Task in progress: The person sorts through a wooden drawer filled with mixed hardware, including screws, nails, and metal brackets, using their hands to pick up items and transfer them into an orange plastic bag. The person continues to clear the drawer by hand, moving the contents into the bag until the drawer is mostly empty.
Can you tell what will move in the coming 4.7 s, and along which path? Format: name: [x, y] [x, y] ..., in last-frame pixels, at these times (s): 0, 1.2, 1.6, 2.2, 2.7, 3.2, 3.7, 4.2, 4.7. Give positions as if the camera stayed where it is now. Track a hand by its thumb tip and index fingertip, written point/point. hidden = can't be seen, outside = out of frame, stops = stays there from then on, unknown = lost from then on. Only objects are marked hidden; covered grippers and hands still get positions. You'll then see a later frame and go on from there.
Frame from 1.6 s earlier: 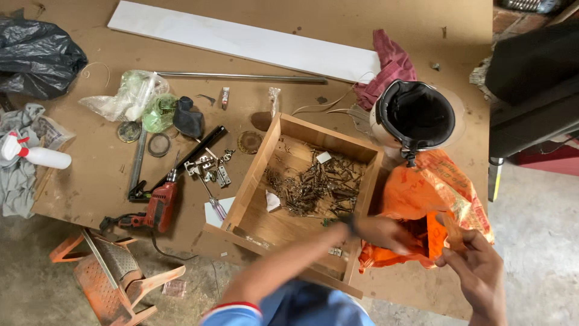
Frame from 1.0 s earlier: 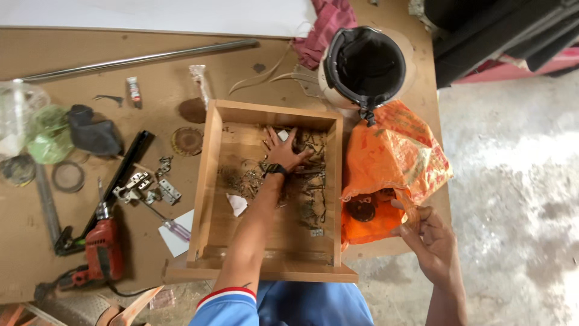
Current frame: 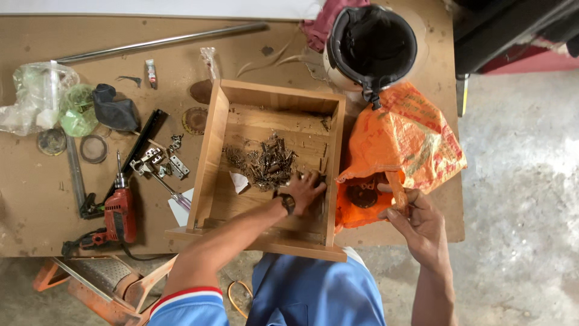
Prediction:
orange plastic bag: [396, 152] [411, 159] [407, 152] [405, 151] [402, 152] [403, 151] [406, 158] [415, 162] [436, 162]
bunch of screws, nails and small hardware: [276, 170] [303, 173] [281, 168] [281, 168] [288, 172] [295, 165] [292, 165] [299, 171] [289, 166]
left hand: [304, 213]/[326, 185] [299, 154]/[304, 155] [366, 186]/[378, 179] [349, 185]/[351, 188] [317, 219]/[327, 167] [318, 187]/[325, 171] [290, 149]/[290, 139] [305, 150]/[303, 151] [344, 177]/[350, 179]
right hand: [390, 212]/[393, 209] [391, 200]/[393, 192] [386, 209]/[391, 196] [397, 208]/[404, 194] [389, 218]/[396, 205] [383, 217]/[393, 211] [384, 215]/[390, 205] [410, 205]/[415, 199] [415, 209]/[416, 194]

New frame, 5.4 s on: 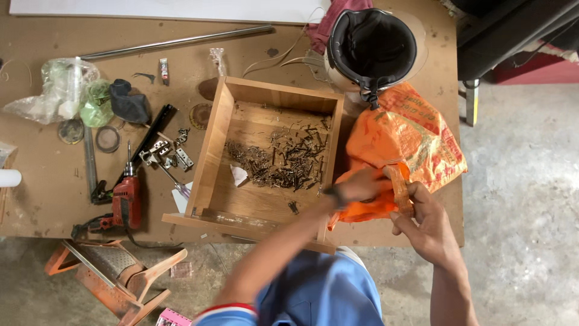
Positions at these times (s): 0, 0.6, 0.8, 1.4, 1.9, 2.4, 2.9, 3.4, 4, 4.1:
bunch of screws, nails and small hardware: [282, 161] [298, 159] [309, 154] [305, 165] [299, 159] [291, 150] [291, 142] [288, 158] stops
small white scrap: [238, 175] [245, 160] [270, 138] [278, 131] stops
left hand: [383, 182]/[381, 190] [292, 182]/[278, 134] [314, 169]/[310, 122] [321, 187]/[325, 157] [316, 171]/[325, 155] [299, 128]/[296, 127] [291, 121]/[296, 127] [380, 182]/[380, 189] [393, 170]/[400, 175] [365, 162]/[376, 168]
right hand: [395, 215]/[396, 200] [388, 220]/[401, 215] [388, 222]/[396, 215] [382, 213]/[389, 207] [382, 214]/[390, 213] [387, 200]/[388, 184] [389, 196]/[391, 178] [395, 206]/[395, 191] stops

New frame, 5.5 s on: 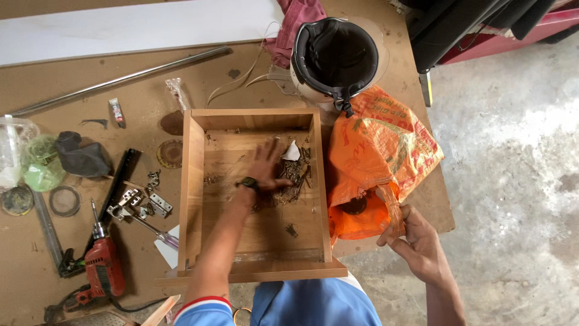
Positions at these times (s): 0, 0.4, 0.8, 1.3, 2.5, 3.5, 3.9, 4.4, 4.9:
bunch of screws, nails and small hardware: [289, 177] [296, 174] [278, 174] [266, 158] [281, 186] stops
small white scrap: [291, 152] [284, 157] [277, 162] hidden hidden hidden hidden hidden hidden
left hand: [294, 186]/[285, 141] [308, 180]/[312, 166] [285, 155]/[285, 155] [271, 137]/[271, 147] [357, 208]/[360, 197] [262, 160]/[265, 158] [285, 173]/[290, 170] [284, 158]/[284, 156] [290, 162]/[286, 162]
right hand: [388, 237]/[390, 233] [386, 236]/[391, 231] [380, 238]/[382, 225] [380, 237]/[383, 223] [398, 231]/[398, 217] [385, 240]/[388, 228] [383, 242]/[386, 230] stops

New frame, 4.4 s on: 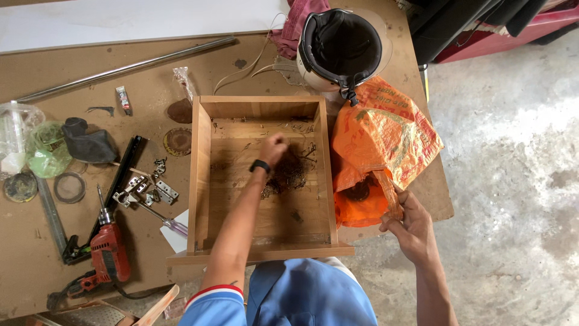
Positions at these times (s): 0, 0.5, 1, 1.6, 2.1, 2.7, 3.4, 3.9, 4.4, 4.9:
left hand: [288, 147]/[288, 146] [294, 152]/[290, 152] [288, 155]/[295, 152] [271, 152]/[273, 154] [294, 160]/[292, 151] [280, 143]/[282, 149] [208, 142]/[216, 142] [226, 139]/[234, 139] [258, 159]/[265, 156] [266, 148]/[273, 151]
right hand: [385, 221]/[388, 212] [385, 220]/[390, 211] [382, 217]/[385, 207] [383, 210]/[388, 199] [383, 218]/[388, 207] [332, 222]/[328, 209] [297, 184]/[292, 174] [294, 183]/[294, 178] [291, 179]/[293, 172] [268, 164]/[269, 158]

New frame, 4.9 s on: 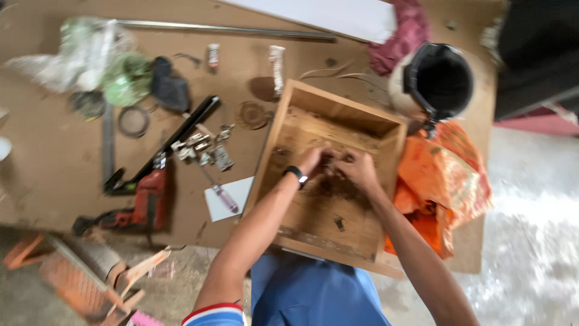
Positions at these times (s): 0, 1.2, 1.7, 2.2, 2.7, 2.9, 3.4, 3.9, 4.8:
wooden drawer: [324, 175] [324, 175] [324, 175] [324, 175] [324, 175] [324, 175] [324, 175] [344, 171] [325, 176]
left hand: [335, 150]/[339, 155] [222, 114]/[230, 112] [219, 140]/[220, 137] [206, 159]/[212, 148] [209, 206]/[225, 217] [207, 210]/[226, 217] [221, 208]/[235, 205] [258, 212]/[274, 223] [214, 224]/[241, 236]
right hand: [334, 165]/[336, 160] [361, 175]/[363, 178] [357, 171]/[356, 175] [405, 246]/[407, 234] [391, 232]/[395, 216] [358, 184]/[362, 162] [344, 184]/[346, 170] [385, 239]/[385, 234] [388, 245]/[393, 228]

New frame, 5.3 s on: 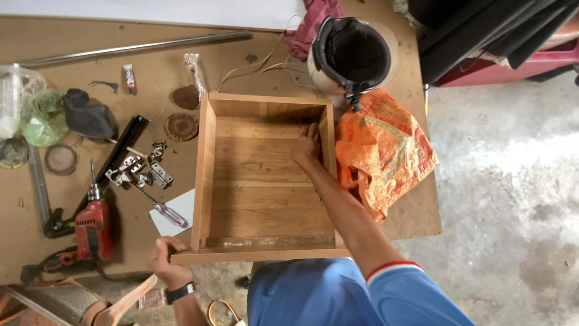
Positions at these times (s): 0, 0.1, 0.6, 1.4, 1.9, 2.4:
orange plastic bag: [385, 150] [385, 150] [385, 150] [398, 157] [432, 154] [432, 166]
left hand: [154, 242]/[177, 248] [143, 234]/[160, 238] [290, 158]/[298, 137] [272, 161]/[279, 149] [273, 144]/[276, 140] [302, 142]/[303, 136]
right hand: [295, 144]/[307, 130] [297, 148]/[299, 141] [339, 200]/[333, 181] [519, 128]/[524, 134] [524, 109]/[519, 107] [474, 204]/[468, 190]

